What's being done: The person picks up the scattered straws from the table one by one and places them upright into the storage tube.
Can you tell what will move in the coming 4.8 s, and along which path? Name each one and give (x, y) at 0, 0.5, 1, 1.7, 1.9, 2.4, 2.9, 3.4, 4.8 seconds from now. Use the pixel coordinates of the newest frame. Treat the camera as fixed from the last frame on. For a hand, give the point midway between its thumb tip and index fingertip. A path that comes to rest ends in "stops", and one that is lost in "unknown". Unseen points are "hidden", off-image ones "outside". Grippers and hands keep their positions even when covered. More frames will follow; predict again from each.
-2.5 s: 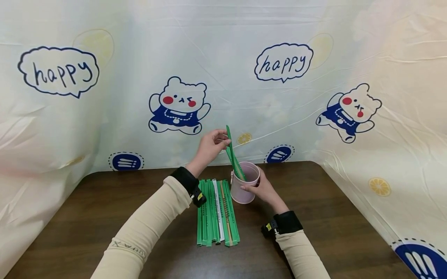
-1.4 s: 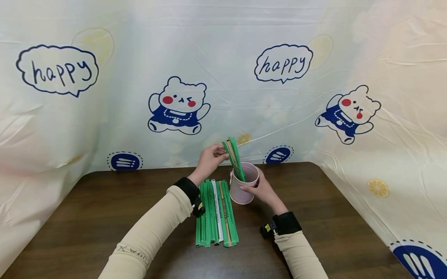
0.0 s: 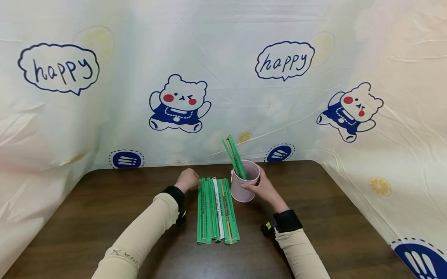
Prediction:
green wrapped straw: (200, 211) (199, 210) (191, 212) (186, 206) (186, 197) (207, 147) (224, 137) (231, 150) (233, 158)
left hand: (193, 184) (193, 189) (192, 187) (185, 181) (186, 166) (195, 120) (207, 112) (216, 133) (220, 152)

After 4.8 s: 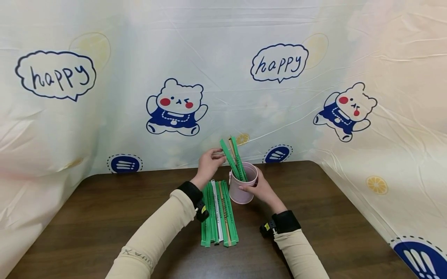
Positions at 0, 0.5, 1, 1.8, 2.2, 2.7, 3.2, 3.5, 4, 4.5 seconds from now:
green wrapped straw: (203, 222) (203, 222) (203, 222) (201, 213) (196, 214) (186, 214) (186, 205) (192, 183) (208, 137) (227, 136)
left hand: (218, 154) (206, 162) (193, 187) (195, 191) (193, 190) (189, 189) (185, 179) (187, 153) (196, 110) (214, 110)

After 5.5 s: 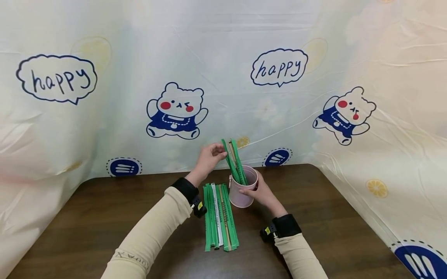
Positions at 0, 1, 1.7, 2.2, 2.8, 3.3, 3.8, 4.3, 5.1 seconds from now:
green wrapped straw: (207, 219) (207, 219) (207, 219) (207, 219) (207, 219) (206, 218) (193, 216) (192, 191) (198, 151)
left hand: (219, 151) (218, 161) (216, 164) (201, 182) (197, 197) (197, 197) (195, 194) (187, 167) (191, 126)

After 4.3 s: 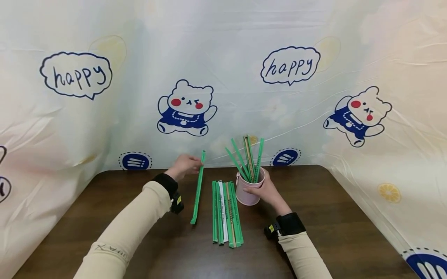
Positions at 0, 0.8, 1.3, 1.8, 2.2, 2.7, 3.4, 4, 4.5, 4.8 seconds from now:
green wrapped straw: (199, 187) (206, 148) (222, 135) (245, 142) (250, 153) (251, 159) (253, 162) (259, 161) stops
left hand: (195, 163) (200, 123) (213, 111) (236, 120) (244, 135) (244, 149) (245, 156) (246, 156) (213, 164) (210, 175)

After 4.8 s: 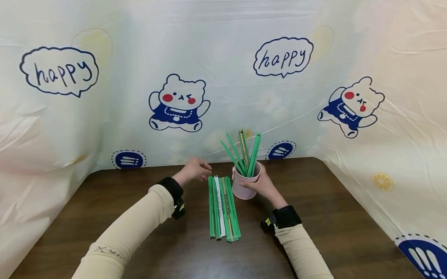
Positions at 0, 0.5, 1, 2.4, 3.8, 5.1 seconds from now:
green wrapped straw: (212, 207) (212, 207) (212, 207) (198, 193) (222, 133) (247, 144)
left hand: (205, 172) (204, 180) (203, 186) (195, 167) (217, 107) (244, 127)

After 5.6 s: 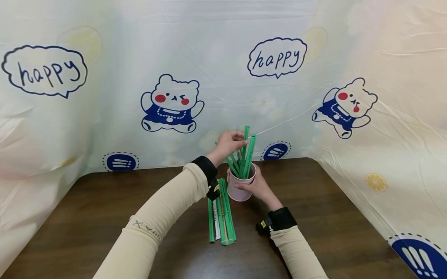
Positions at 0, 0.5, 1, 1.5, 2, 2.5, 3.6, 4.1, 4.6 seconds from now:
green wrapped straw: (211, 212) (211, 212) (211, 212) (211, 212) (211, 212) (211, 212) (205, 210) (194, 211) hidden
left hand: (241, 139) (241, 146) (238, 148) (233, 137) (212, 138) (203, 172) (199, 190) (199, 187) unknown

